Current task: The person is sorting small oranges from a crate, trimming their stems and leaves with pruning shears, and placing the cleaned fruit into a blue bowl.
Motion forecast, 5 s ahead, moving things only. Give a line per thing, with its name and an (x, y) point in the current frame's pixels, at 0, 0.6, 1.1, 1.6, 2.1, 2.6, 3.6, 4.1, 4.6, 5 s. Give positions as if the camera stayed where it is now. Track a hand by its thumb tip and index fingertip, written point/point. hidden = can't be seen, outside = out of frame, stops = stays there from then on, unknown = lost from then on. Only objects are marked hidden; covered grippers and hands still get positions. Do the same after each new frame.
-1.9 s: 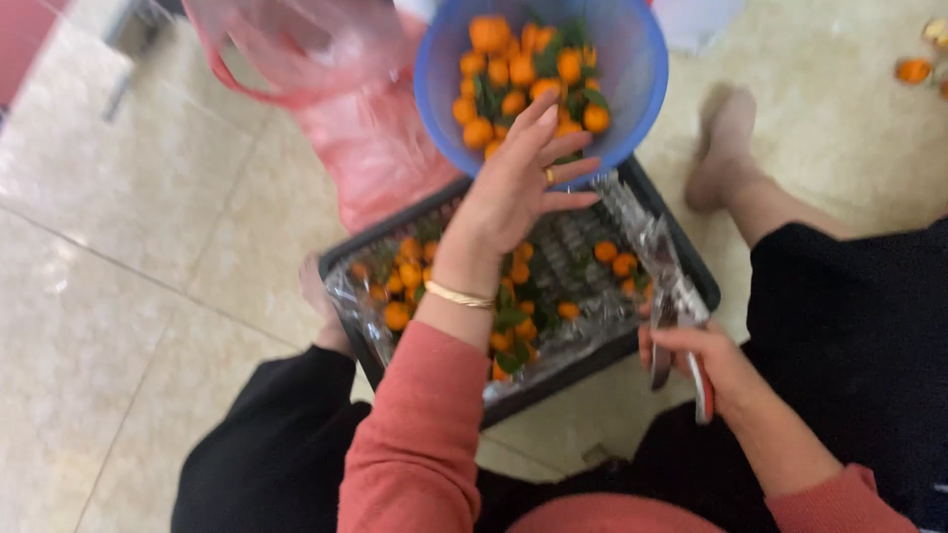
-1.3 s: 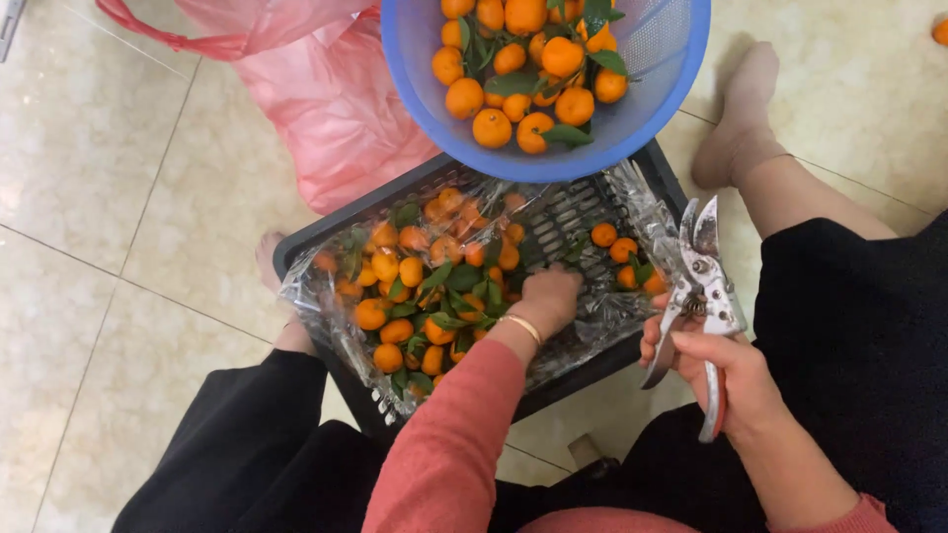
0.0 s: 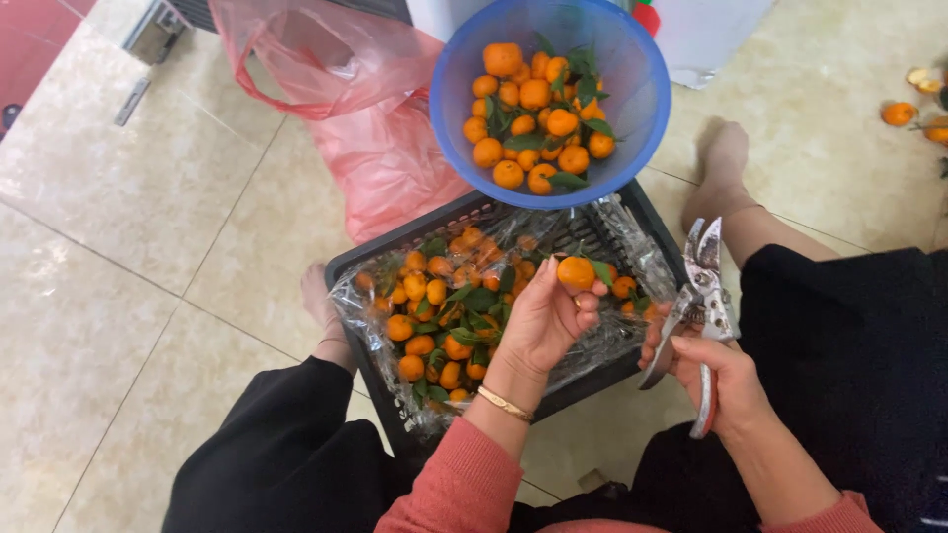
pruning shears: (704, 296) (700, 290) (745, 300) (712, 294) (710, 298) (704, 305) (715, 316) (739, 334) (732, 316) (706, 315)
small orange with a leaf: (576, 274) (565, 262) (614, 323) (615, 339) stops
left hand: (545, 259)/(570, 258) (555, 265)/(554, 255) (615, 322)/(602, 309) (512, 245)/(522, 227) (495, 285)/(487, 260) (495, 308)/(489, 286) (455, 332)/(428, 295) (564, 301)/(565, 290) (553, 282)/(546, 268) (555, 275)/(551, 248)
right hand: (681, 343)/(661, 305) (682, 338)/(657, 303) (719, 343)/(693, 309) (692, 342)/(664, 305) (690, 348)/(663, 310) (686, 354)/(657, 314) (689, 370)/(665, 323) (719, 389)/(680, 338) (715, 372)/(676, 325) (692, 370)/(656, 325)

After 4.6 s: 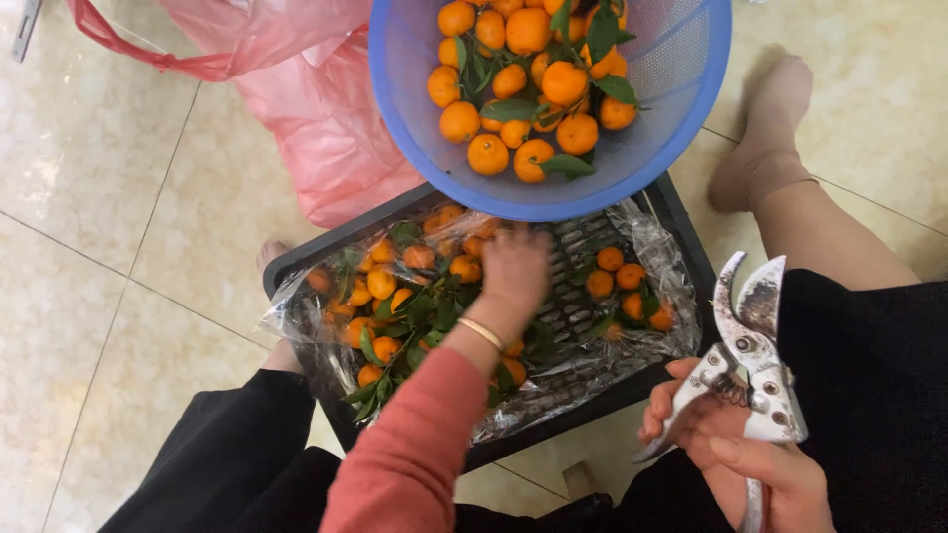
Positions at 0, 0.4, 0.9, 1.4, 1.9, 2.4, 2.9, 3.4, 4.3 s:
pruning shears: (751, 367) (715, 359) (650, 368) (650, 359) (657, 362) (657, 357) (707, 352) outside (924, 356)
small orange: hidden (534, 248) (514, 336) (461, 337) (475, 332) (485, 353) (510, 341) (554, 322) (595, 304)
left hand: (537, 265)/(530, 249) (533, 270)/(529, 234) (520, 382)/(493, 317) (432, 373)/(450, 313) (426, 352)/(471, 318) (456, 391)/(459, 327) (528, 372)/(470, 313) (597, 314)/(598, 276) (500, 237)/(505, 208)
right hand: (720, 448)/(674, 366) (689, 436)/(649, 361) (629, 442)/(605, 365) (634, 424)/(604, 369) (641, 424)/(610, 368) (642, 422)/(612, 366) (680, 426)/(648, 353) (909, 461)/(855, 328) (852, 448)/(797, 322)

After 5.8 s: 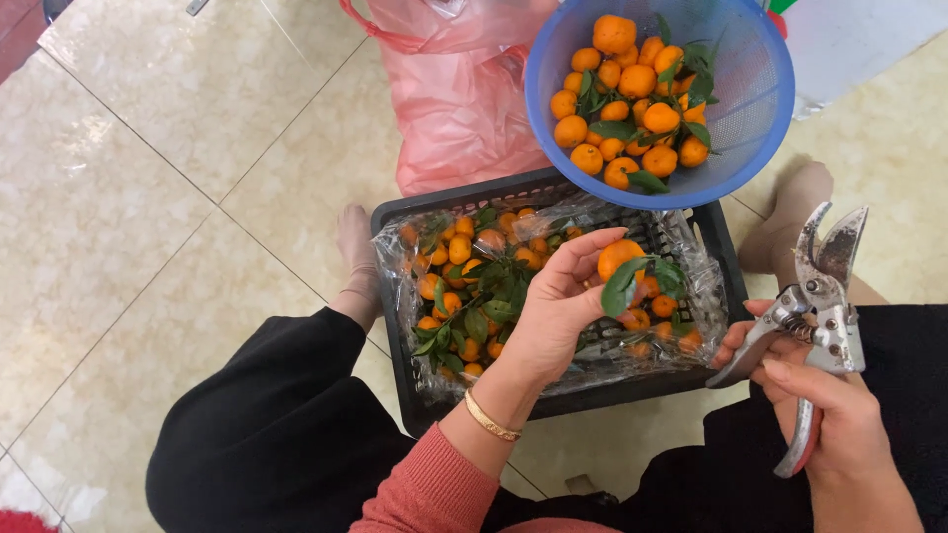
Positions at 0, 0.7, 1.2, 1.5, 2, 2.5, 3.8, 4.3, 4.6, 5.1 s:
pruning shears: (816, 311) (858, 328) (887, 333) (872, 334) (853, 328) (856, 329) (864, 341) (826, 328) (801, 321) (788, 322)
small orange with leaves: (621, 262) (627, 302) stops
small orange with a leaf: hidden hidden hidden hidden (578, 252) (605, 288) (644, 266) stops
small orange: hidden hidden hidden hidden hidden hidden hidden (620, 267) (599, 271) (571, 259)
left hand: (622, 291)/(621, 232) (636, 322)/(628, 294) (593, 290)/(585, 284) (534, 247)/(530, 247) (576, 276)/(582, 231) (605, 304)/(617, 256) (551, 295)/(556, 271) (614, 292)/(620, 239) (591, 288)/(598, 234) (563, 276)/(569, 223)
right hand: (779, 368)/(750, 302) (813, 380)/(785, 316) (834, 390)/(807, 316) (824, 392)/(794, 320) (808, 386)/(788, 314) (813, 387)/(793, 318) (820, 396)/(795, 326) (789, 389)/(765, 315) (765, 385)/(745, 313) (753, 383)/(735, 317)

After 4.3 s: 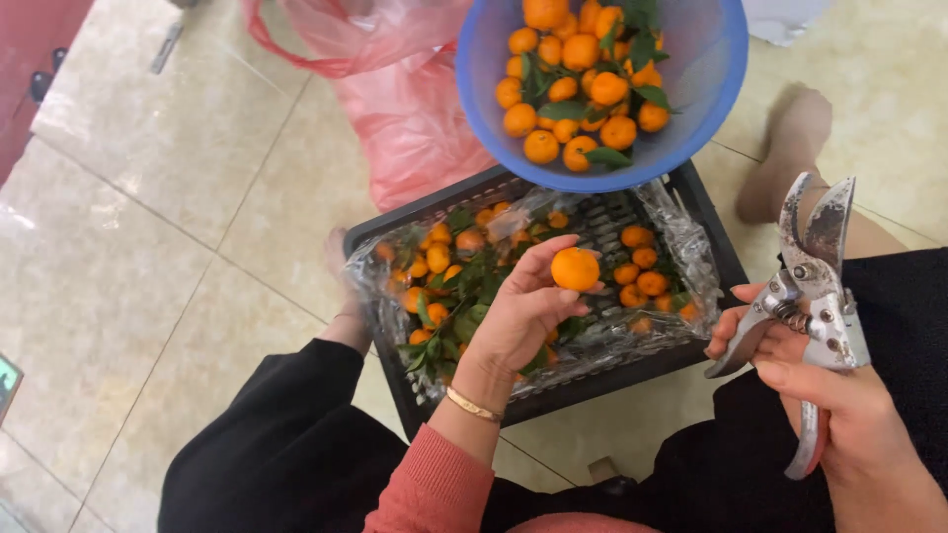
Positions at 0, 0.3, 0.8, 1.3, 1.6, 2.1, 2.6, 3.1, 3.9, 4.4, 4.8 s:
pruning shears: (807, 295) (776, 293) (760, 297) (761, 301) (757, 302) (752, 304) (758, 300) (754, 309) (752, 303) (911, 325) (893, 325)
small orange: (575, 268) (544, 281) (509, 277) (493, 274) (494, 279) (496, 267) (499, 264) (515, 283) (530, 283) (653, 265) (657, 266)
left hand: (571, 297)/(571, 237) (535, 302)/(539, 241) (499, 299)/(502, 240) (457, 273)/(491, 247) (454, 271)/(500, 260) (462, 272)/(499, 250) (450, 261)/(516, 260) (521, 306)/(510, 249) (542, 308)/(522, 251) (652, 280)/(647, 249) (625, 283)/(629, 259)
right hand: (773, 371)/(743, 288) (746, 371)/(719, 291) (733, 370)/(707, 298) (737, 375)/(711, 302) (734, 374)/(707, 303) (729, 376)/(703, 304) (733, 373)/(707, 297) (735, 385)/(706, 305) (736, 386)/(706, 303) (849, 408)/(807, 312) (835, 414)/(790, 314)

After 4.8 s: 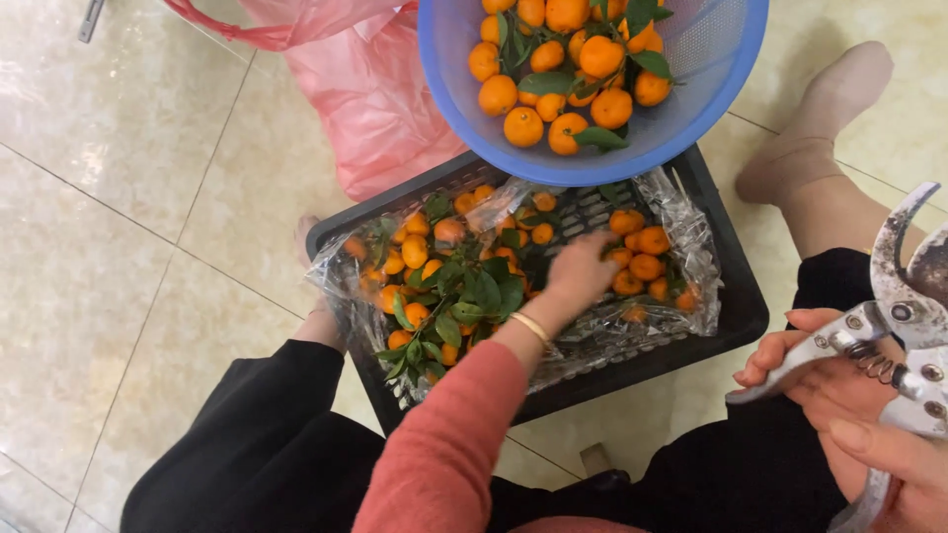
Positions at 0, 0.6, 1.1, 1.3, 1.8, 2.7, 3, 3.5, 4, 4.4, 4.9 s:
pruning shears: (907, 333) (838, 342) (782, 338) (766, 342) (740, 336) (610, 406) (670, 395) (715, 391) (640, 386) (641, 388) (679, 368)
small orange: hidden hidden (405, 322) (405, 322) (412, 337) (486, 384) (585, 337) (583, 314) (552, 333) (552, 333) (546, 309)
leafy twig: hidden (476, 283) (476, 283) (476, 283) (473, 297) (534, 276) (628, 250) hidden hidden hidden hidden
left hand: (608, 266)/(613, 238) (428, 278)/(421, 281) (407, 320)/(390, 309) (416, 326)/(402, 315) (416, 349)/(411, 323) (492, 413)/(488, 357) (583, 362)/(592, 313) (564, 305)/(586, 283) (545, 324)/(561, 301) (546, 324)/(564, 303) (554, 332)/(520, 246)
right hand: (836, 430)/(789, 313) (802, 439)/(758, 319) (738, 441)/(701, 318) (728, 438)/(691, 324) (712, 430)/(681, 327) (615, 474)/(607, 379) (661, 457)/(655, 396) (680, 439)/(673, 390) (648, 449)/(658, 374) (647, 447)/(659, 386) (662, 423)/(679, 364)

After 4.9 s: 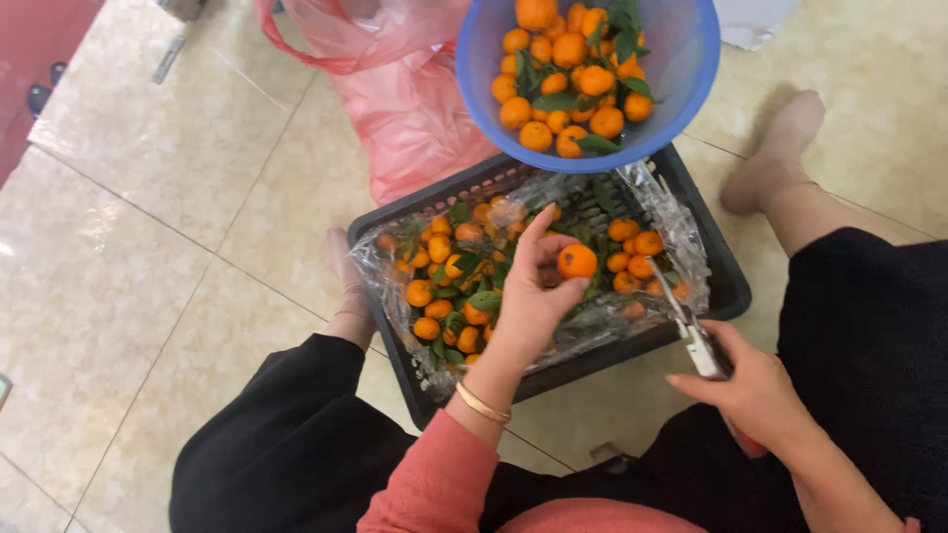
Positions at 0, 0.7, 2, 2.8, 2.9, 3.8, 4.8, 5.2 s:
pruning shears: (692, 335) (718, 321) (829, 278) (784, 283) (785, 281) (756, 294) (646, 254) (656, 319)
small orange: (576, 262) (577, 260) (641, 266) (641, 266) (641, 266) (641, 266) hidden hidden
small orange: hidden hidden hidden (502, 234) (490, 234) (473, 223) (591, 200) (613, 254)
left hand: (582, 286)/(553, 213) (586, 273)/(570, 237) (525, 283)/(525, 282) (482, 251)/(497, 205) (476, 256)/(483, 205) (438, 220)/(469, 189) (588, 212)/(586, 181) (628, 260)/(612, 245)
right hand: (679, 384)/(692, 333) (696, 364)/(692, 316) (776, 346)/(762, 276) (752, 343)/(738, 280) (751, 342)/(737, 281) (727, 348)/(719, 289) (631, 309)/(624, 268) (638, 345)/(621, 340)

